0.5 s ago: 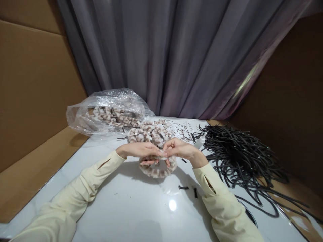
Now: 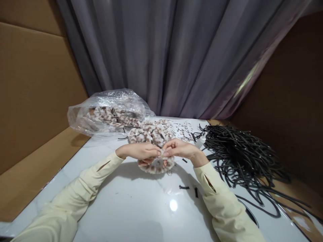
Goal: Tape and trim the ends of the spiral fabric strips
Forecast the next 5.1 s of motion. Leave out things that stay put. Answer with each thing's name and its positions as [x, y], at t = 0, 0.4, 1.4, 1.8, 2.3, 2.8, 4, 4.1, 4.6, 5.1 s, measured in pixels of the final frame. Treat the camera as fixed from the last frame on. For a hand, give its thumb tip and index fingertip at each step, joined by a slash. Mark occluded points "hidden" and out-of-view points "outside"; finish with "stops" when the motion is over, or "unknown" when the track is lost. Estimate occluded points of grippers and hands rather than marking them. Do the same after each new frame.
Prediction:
fluffy pink-and-white spiral fabric strip: [156, 164] [156, 165] [157, 166] [157, 167] [135, 147] [130, 132] [141, 130] [140, 132] [141, 133] [142, 135]
white tape roll with yellow core: hidden hidden hidden hidden [145, 164] [142, 171] [141, 153] [141, 153] [133, 148] [136, 151]
left hand: [163, 155]/[159, 163] [163, 154]/[157, 160] [163, 155]/[161, 164] [160, 156]/[157, 165] [141, 136]/[132, 144] [130, 122]/[126, 132] [141, 121]/[150, 131] [144, 123]/[150, 133] [144, 124]/[146, 129] [147, 129]/[148, 134]
right hand: [164, 156]/[162, 154] [163, 155]/[161, 156] [164, 153]/[163, 156] [164, 154]/[162, 156] [160, 140]/[161, 142] [149, 165]/[148, 166] [148, 157]/[146, 160] [148, 158]/[146, 161] [146, 155]/[145, 147] [143, 155]/[149, 153]

